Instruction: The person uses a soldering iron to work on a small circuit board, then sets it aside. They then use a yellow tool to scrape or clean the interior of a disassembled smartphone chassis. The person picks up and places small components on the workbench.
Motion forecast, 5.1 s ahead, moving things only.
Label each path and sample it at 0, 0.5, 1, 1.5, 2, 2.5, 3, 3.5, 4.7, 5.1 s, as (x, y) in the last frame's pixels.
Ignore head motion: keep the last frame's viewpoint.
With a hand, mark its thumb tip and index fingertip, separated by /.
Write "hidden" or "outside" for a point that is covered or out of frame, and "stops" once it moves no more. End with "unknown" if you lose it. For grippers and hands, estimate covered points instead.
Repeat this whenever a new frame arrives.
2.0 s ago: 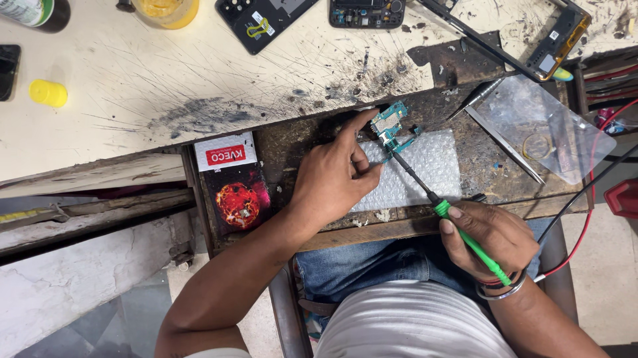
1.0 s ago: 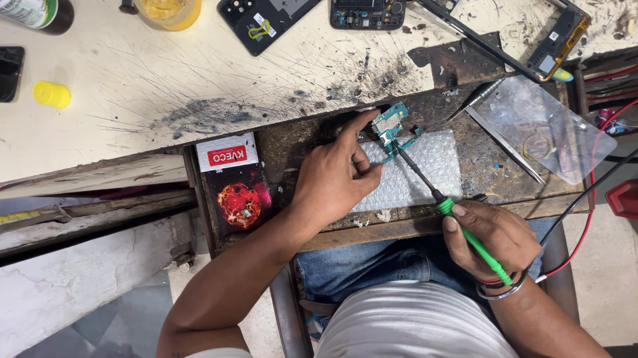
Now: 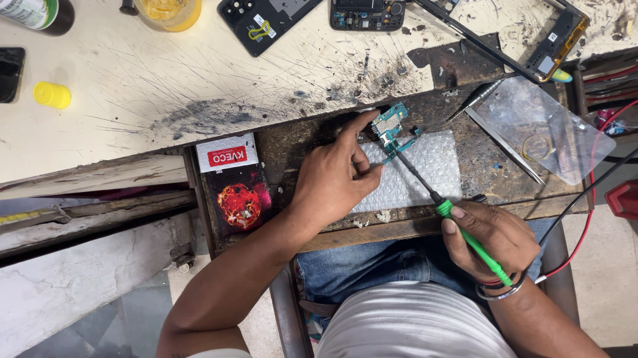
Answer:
green soldering iron: (445, 208) (444, 208) (442, 210) (446, 207) (445, 207) (445, 207) (442, 209) (443, 208) (425, 206) (422, 193)
small teal circuit board: (392, 127) (392, 128) (392, 127) (393, 127) (391, 127) (391, 127) (390, 127) (392, 128) (378, 128) (365, 117)
left hand: (382, 173)/(372, 109) (381, 174)/(371, 110) (381, 174)/(371, 110) (381, 173)/(371, 110) (382, 173)/(371, 110) (381, 173)/(371, 110) (381, 173)/(370, 110) (381, 173)/(371, 109) (366, 171)/(356, 111) (355, 159)/(344, 101)
right hand: (445, 216)/(458, 213) (444, 216)/(457, 214) (444, 216)/(456, 214) (446, 214)/(459, 212) (446, 214)/(458, 212) (446, 213)/(459, 212) (443, 217)/(455, 213) (444, 216)/(456, 212) (426, 217)/(434, 209) (424, 202)/(433, 198)

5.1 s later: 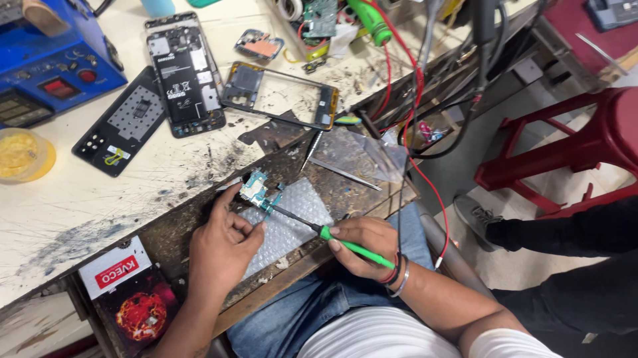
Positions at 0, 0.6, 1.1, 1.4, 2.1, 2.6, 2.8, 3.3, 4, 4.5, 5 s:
green soldering iron: (326, 233) (324, 209) (318, 207) (322, 216) (330, 203) (343, 208) (348, 207) (350, 205) (347, 212) (348, 216) (343, 218)
small teal circuit board: (258, 191) (248, 184) (250, 193) (255, 201) (262, 190) (270, 192) (274, 191) (276, 191) (273, 193) (271, 195) (267, 196)
left hand: (263, 229)/(235, 185) (255, 220)/(227, 178) (255, 230)/(227, 188) (262, 233)/(231, 191) (265, 224)/(239, 179) (275, 227)/(249, 184) (277, 226)/(252, 183) (281, 228)/(256, 180) (278, 230)/(252, 185) (277, 234)/(250, 189) (272, 234)/(247, 189)
right hand: (331, 239)/(335, 232) (332, 216)/(335, 210) (327, 216)/(330, 209) (332, 223)/(333, 214) (337, 208)/(339, 202) (352, 210)/(354, 203) (356, 209)/(358, 202) (359, 206)/(361, 200) (355, 214)/(358, 207) (356, 217)/(358, 210) (352, 220)/(353, 213)

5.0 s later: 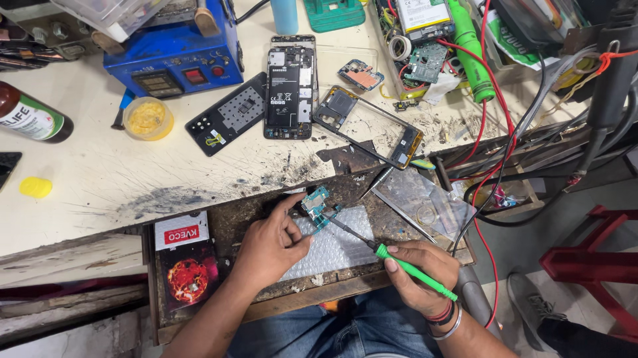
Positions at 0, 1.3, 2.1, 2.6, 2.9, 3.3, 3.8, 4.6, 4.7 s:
green soldering iron: (382, 252) (384, 252) (379, 255) (379, 257) (383, 256) (385, 255) (395, 257) (388, 264) (384, 265)
small teal circuit board: (317, 206) (318, 207) (320, 206) (321, 206) (325, 206) (328, 206) stops
left hand: (310, 242)/(301, 193) (312, 242)/(303, 193) (314, 241)/(304, 193) (314, 241)/(305, 193) (317, 243)/(307, 192) (321, 243)/(310, 192) stops
right hand: (390, 256)/(394, 250) (392, 256)/(396, 249) (385, 261)/(391, 254) (384, 262)/(391, 257) (387, 261)/(394, 258) (391, 259)/(398, 256) (401, 260)/(410, 258) (392, 267)/(400, 265) (389, 267)/(396, 264)

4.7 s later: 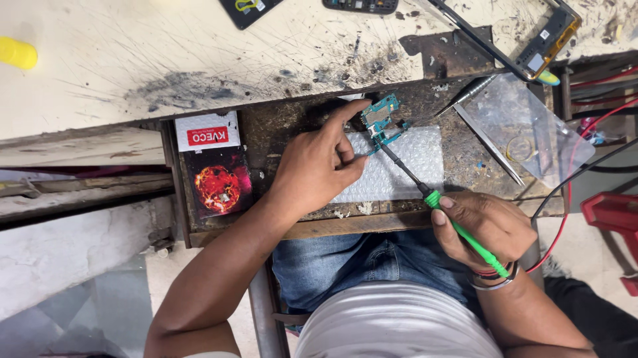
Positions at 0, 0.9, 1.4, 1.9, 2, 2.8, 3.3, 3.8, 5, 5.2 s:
green soldering iron: (433, 199) (417, 201) (418, 200) (420, 199) (420, 199) (420, 199) (420, 199) (426, 196) (431, 197) (433, 198)
left hand: (365, 165)/(364, 100) (353, 165)/(347, 101) (355, 165)/(348, 100) (356, 166)/(350, 100) (357, 166)/(350, 100) (355, 166)/(350, 101) (357, 165)/(350, 100) (357, 165)/(350, 100) (363, 164)/(359, 101) (365, 164)/(363, 100)
right hand: (438, 202)/(447, 200) (421, 207)/(426, 202) (421, 207)/(428, 200) (422, 208)/(429, 201) (423, 207)/(430, 201) (424, 205)/(431, 201) (423, 205)/(431, 200) (429, 201)/(437, 198) (434, 201)/(445, 202) (437, 202)/(448, 203)

